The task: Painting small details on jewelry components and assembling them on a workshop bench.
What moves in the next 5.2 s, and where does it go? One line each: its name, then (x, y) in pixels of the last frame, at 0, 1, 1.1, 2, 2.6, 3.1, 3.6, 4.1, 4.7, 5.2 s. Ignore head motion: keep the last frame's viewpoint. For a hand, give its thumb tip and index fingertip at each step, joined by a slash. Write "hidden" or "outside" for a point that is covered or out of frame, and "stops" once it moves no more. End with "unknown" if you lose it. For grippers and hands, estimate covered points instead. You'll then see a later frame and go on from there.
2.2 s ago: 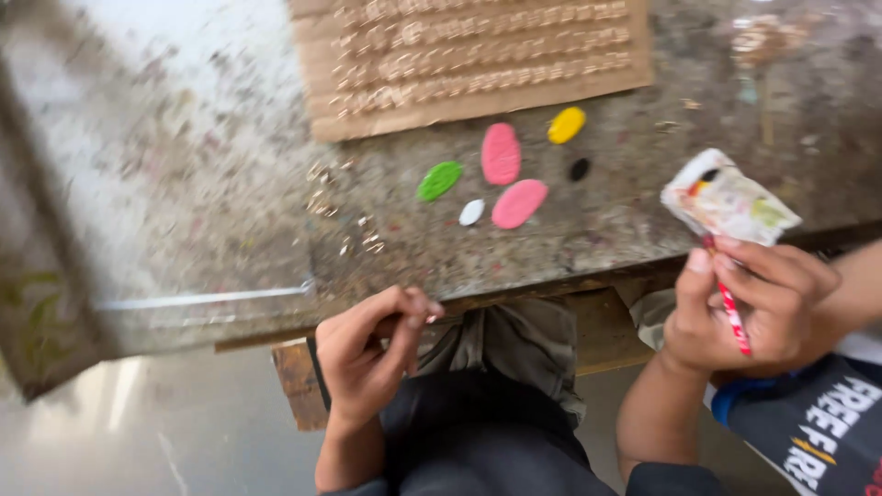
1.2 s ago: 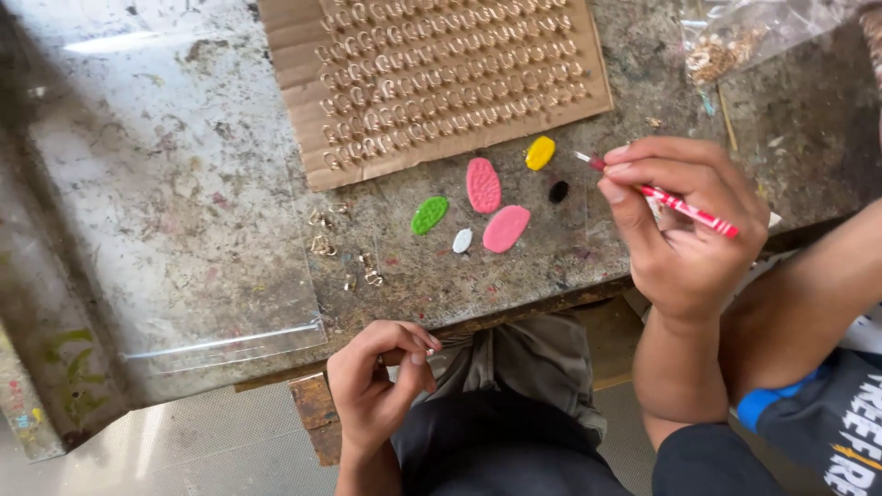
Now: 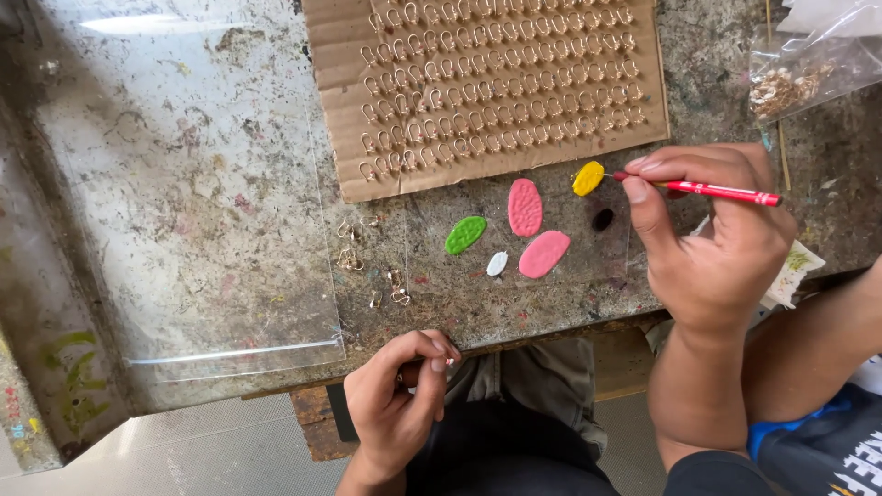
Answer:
red needle-tipped painting tool: (703, 189) (536, 397) stops
left hand: (439, 352)/(442, 362) (427, 354)/(427, 346) (429, 354)/(426, 343) (429, 352)/(429, 345) (427, 354)/(429, 345) (428, 354)/(433, 349) stops
right hand: (632, 170)/(646, 176) (468, 372)/(478, 376) (468, 376)/(478, 377) (470, 382)/(478, 372) (472, 388)/(478, 373) (470, 390)/(478, 372) (468, 388)/(474, 374) (469, 390)/(478, 374) (479, 391)/(483, 374) (477, 388)/(484, 374)

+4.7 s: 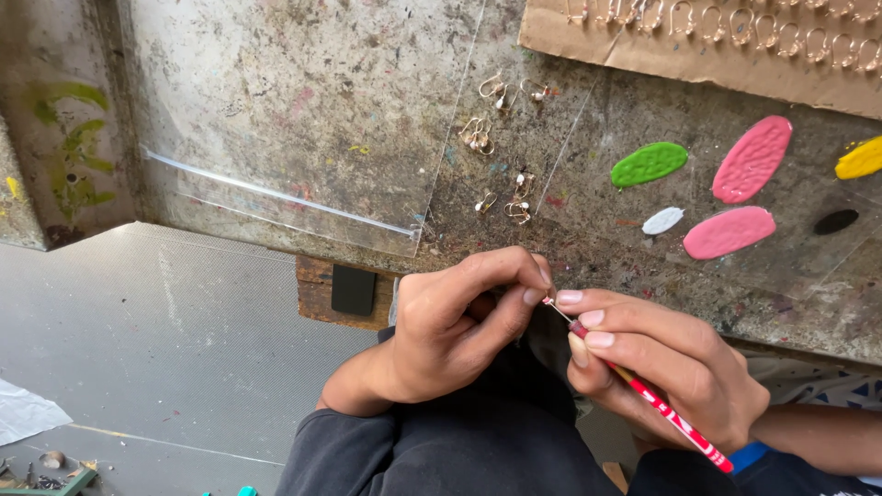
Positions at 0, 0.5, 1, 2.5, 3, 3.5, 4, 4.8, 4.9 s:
red needle-tipped painting tool: (655, 398) (654, 399) (653, 399) (651, 401) (650, 401) (650, 401) (653, 401) (689, 421) (696, 432)
right hand: (575, 354)/(598, 342) (575, 351)/(599, 342) (575, 350)/(600, 343) (572, 354)/(598, 344) (570, 358)/(598, 346) (572, 356)/(597, 344) (576, 355)/(601, 345) (615, 365)/(633, 358) (625, 366)/(662, 375)

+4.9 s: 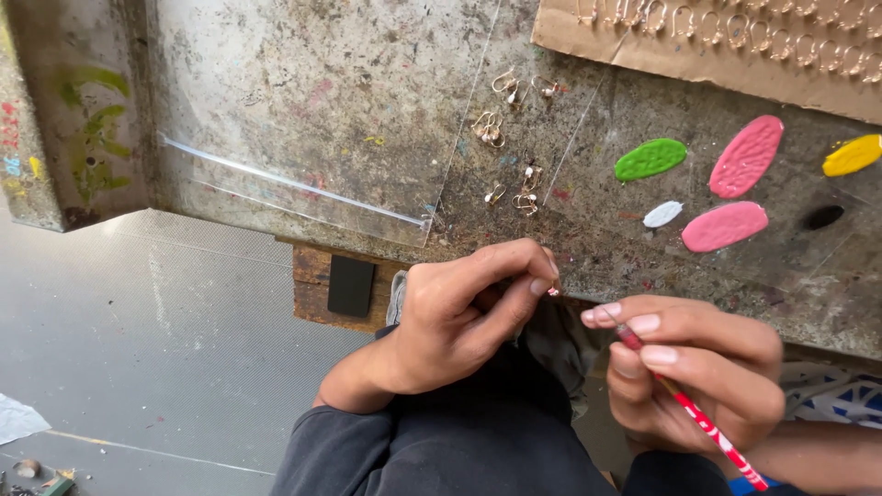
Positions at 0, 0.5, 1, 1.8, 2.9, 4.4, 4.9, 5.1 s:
red needle-tipped painting tool: (693, 411) outside outside (704, 356) (693, 351) outside outside outside
left hand: (537, 282)/(545, 284) (538, 282)/(545, 279) (549, 271)/(550, 280) (545, 280)/(552, 273) (542, 279)/(550, 275) (679, 179)/(739, 183) outside outside
right hand: (625, 350)/(661, 358) (878, 244)/outside outside (609, 298)/(625, 316) (600, 302)/(626, 310) outside (863, 336)/(879, 349) (866, 339)/outside

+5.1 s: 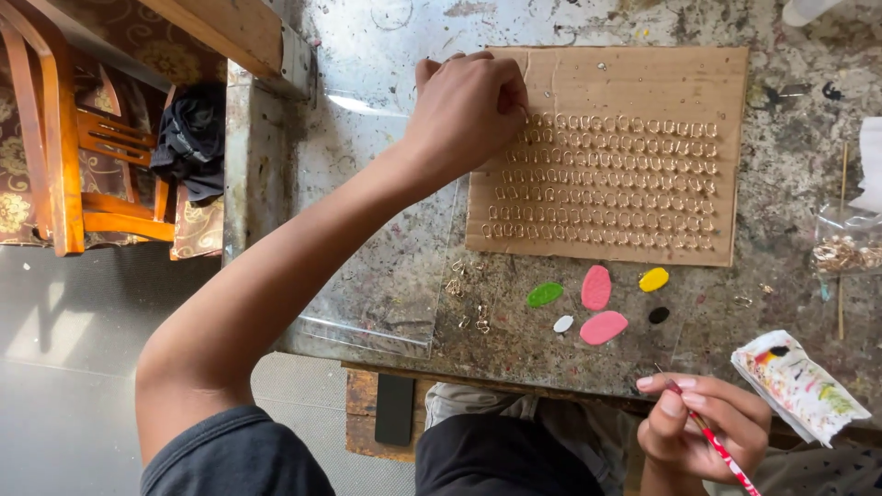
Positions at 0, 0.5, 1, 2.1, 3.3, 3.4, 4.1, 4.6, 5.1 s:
red needle-tipped painting tool: (714, 441) (713, 442) (712, 443) (711, 450) (770, 453) (763, 448) (747, 457) (694, 405) (661, 346)
small gold earring: (482, 325) (482, 325) (482, 325) (488, 333) (486, 338) (482, 340) (483, 358) (513, 405) (518, 389)
left hand: (504, 109)/(514, 117) (499, 105)/(513, 108) (453, 329)/(454, 307) (485, 348)/(487, 352) (497, 344)/(490, 354) (497, 346)/(486, 358) (496, 357)/(481, 374) (516, 411)/(511, 417) (506, 396)/(508, 398)
right hand: (681, 393)/(701, 401) (682, 395)/(702, 401) (685, 403)/(703, 406) (680, 398)/(699, 410) (764, 396)/(765, 423) (754, 392)/(758, 416) (746, 411)/(748, 442) (672, 365)/(677, 369) (618, 314)/(635, 315)

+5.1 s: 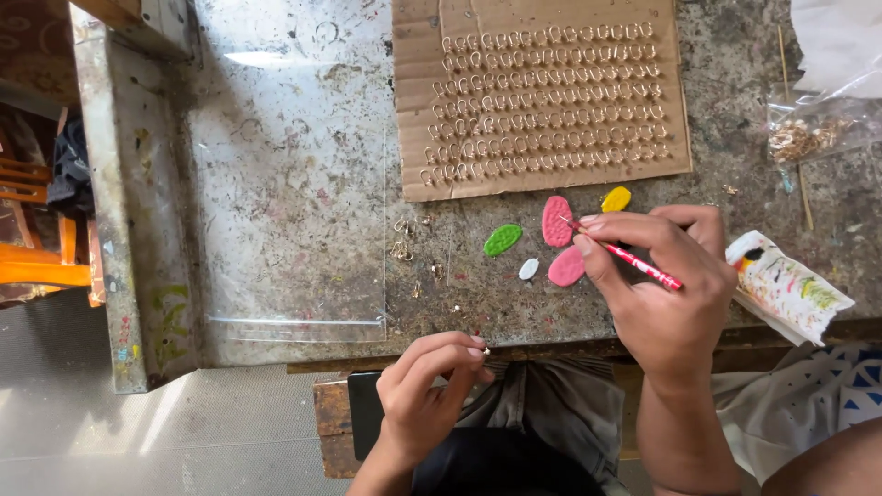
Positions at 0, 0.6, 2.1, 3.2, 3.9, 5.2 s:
red needle-tipped painting tool: (630, 258) (616, 251) (559, 363) (551, 364) stops
left hand: (471, 357)/(473, 358) (468, 353)/(459, 355) (460, 349)/(460, 347) stops
right hand: (577, 234)/(596, 229) (566, 231)/(588, 226) (505, 352)/(511, 354) (496, 350)/(504, 350) stops

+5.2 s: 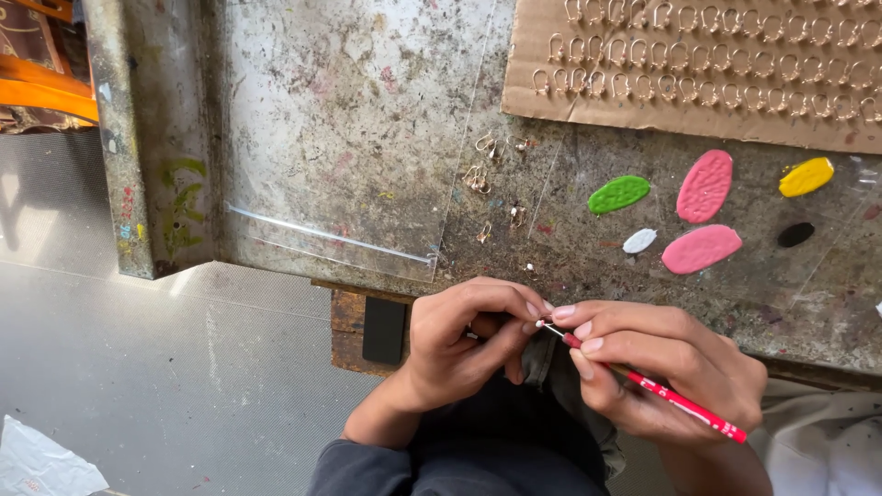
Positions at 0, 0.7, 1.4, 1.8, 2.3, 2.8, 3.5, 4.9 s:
red needle-tipped painting tool: (653, 387) (653, 388) (652, 390) (653, 385) (653, 387) (671, 408) (624, 402) (617, 401)
small gold earring: (542, 322) (542, 322) (542, 323) (542, 323) (542, 323) (544, 326) (545, 352) hidden
left hand: (529, 319)/(528, 319) (529, 319)/(528, 320) (528, 322)/(528, 318) (528, 320)/(528, 318) (528, 321)/(528, 318) (527, 327)/(526, 326) (535, 343)/(533, 344) (538, 356)/(530, 331)
right hand: (578, 347)/(588, 346) (577, 348)/(592, 350) (578, 351)/(589, 351) (580, 348)/(589, 344) (580, 348)/(590, 346) (594, 344)/(599, 333) (574, 334)/(561, 345) (580, 357)/(552, 356)

